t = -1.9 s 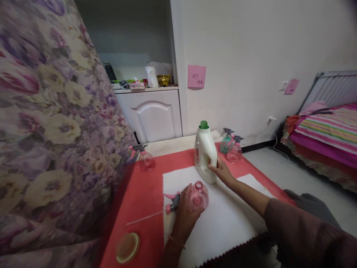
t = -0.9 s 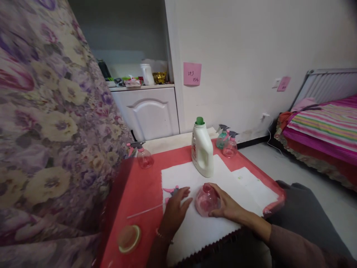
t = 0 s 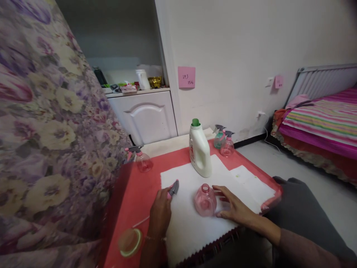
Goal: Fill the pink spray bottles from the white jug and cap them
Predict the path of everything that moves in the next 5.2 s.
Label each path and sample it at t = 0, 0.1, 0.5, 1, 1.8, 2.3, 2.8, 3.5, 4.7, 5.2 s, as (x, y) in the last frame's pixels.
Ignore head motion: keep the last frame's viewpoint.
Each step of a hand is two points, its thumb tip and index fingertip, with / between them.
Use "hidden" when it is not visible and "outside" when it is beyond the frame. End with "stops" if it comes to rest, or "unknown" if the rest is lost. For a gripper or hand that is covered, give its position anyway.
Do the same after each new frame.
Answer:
pink spray bottle body: (205, 201) (205, 201) (205, 201) (205, 201) (205, 201) (205, 201) (205, 201) (205, 201) (217, 201) (215, 204)
grey and pink spray head with tube: (173, 190) (170, 184) (149, 177) (186, 172) (205, 178) (207, 179) (207, 179) (203, 179) (203, 175) (202, 176)
left hand: (169, 195)/(173, 188) (169, 191)/(169, 184) (166, 185)/(156, 179) (193, 181)/(186, 173) (209, 186)/(204, 179) (207, 190)/(206, 182) (206, 194)/(206, 182) (201, 190)/(199, 179) (209, 180)/(206, 182) (209, 181)/(207, 183)
right hand: (217, 216)/(213, 188) (219, 214)/(215, 189) (226, 207)/(220, 190) (229, 204)/(224, 190) (224, 197)/(217, 188) (217, 193)/(212, 184) (208, 190)/(206, 187) (208, 192)/(204, 187) (207, 191)/(204, 185) (205, 191)/(205, 184)

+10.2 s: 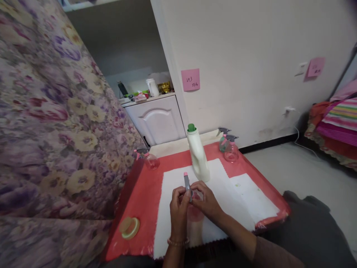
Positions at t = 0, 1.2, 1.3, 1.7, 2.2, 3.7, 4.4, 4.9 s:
pink spray bottle body: (195, 212) (205, 200) (205, 201) (206, 201) (207, 199) (238, 163) stops
grey and pink spray head with tube: (187, 182) (194, 179) (194, 180) (202, 184) (201, 183) (237, 148) stops
left hand: (189, 191)/(189, 190) (196, 200)/(198, 197) (195, 203)/(198, 200) (178, 209)/(180, 207) (181, 212)/(183, 210) (181, 210)/(182, 207) stops
right hand: (189, 197)/(189, 193) (204, 183)/(200, 180) (205, 185)/(202, 181) (209, 203)/(210, 185) (205, 209)/(209, 184) (235, 168)/(242, 154) stops

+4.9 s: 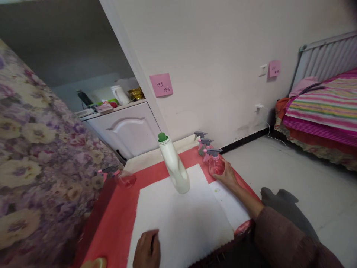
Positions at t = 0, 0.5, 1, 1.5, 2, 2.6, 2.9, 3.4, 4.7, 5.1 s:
white cloth with zigzag edge: (180, 218) (180, 218) (180, 218) (180, 218) (180, 218) (180, 218) (180, 218) (180, 218) (185, 212) (185, 212)
left hand: (157, 237)/(158, 232) (158, 237)/(160, 234) (156, 242)/(161, 236) (164, 257)/(158, 240) (154, 255)/(147, 240) (134, 259)/(133, 256) (135, 266)/outside outside (141, 267)/(142, 259) (141, 266)/(141, 258)
right hand: (214, 173)/(221, 159) (219, 173)/(226, 159) (206, 215)/(202, 214) outside outside outside outside outside (207, 264)/(196, 250) (205, 251)/(205, 255)

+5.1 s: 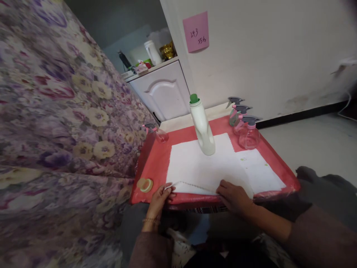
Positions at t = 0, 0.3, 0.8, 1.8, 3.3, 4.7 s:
left hand: (172, 188)/(171, 185) (172, 188)/(171, 184) (168, 186)/(167, 188) (166, 179)/(166, 182) (214, 197)/(213, 180) (187, 183)/(188, 175)
right hand: (220, 195)/(219, 197) (222, 192)/(220, 193) (236, 193)/(228, 190) (237, 170)/(237, 170) (233, 174)/(226, 172) (236, 172)/(229, 167)

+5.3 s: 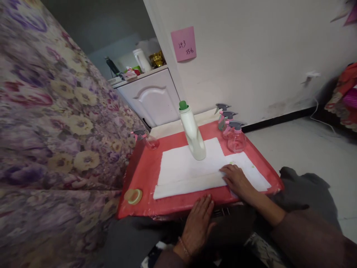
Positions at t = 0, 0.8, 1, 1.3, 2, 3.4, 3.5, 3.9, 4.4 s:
white cloth with zigzag edge: (192, 169) (192, 169) (192, 169) (192, 169) (194, 176) (191, 178) stops
pink spray bottle with grey trigger: (150, 141) (150, 141) (150, 141) (150, 141) (150, 141) hidden hidden hidden (156, 147)
left hand: (211, 222)/(215, 203) (198, 217)/(202, 199) (197, 215)/(201, 200) (184, 203)/(186, 189) (180, 216)/(182, 204) unknown
right hand: (225, 176)/(219, 171) (227, 175)/(222, 176) (227, 176)/(223, 176) (230, 186)/(225, 187) (230, 198)/(225, 197) unknown

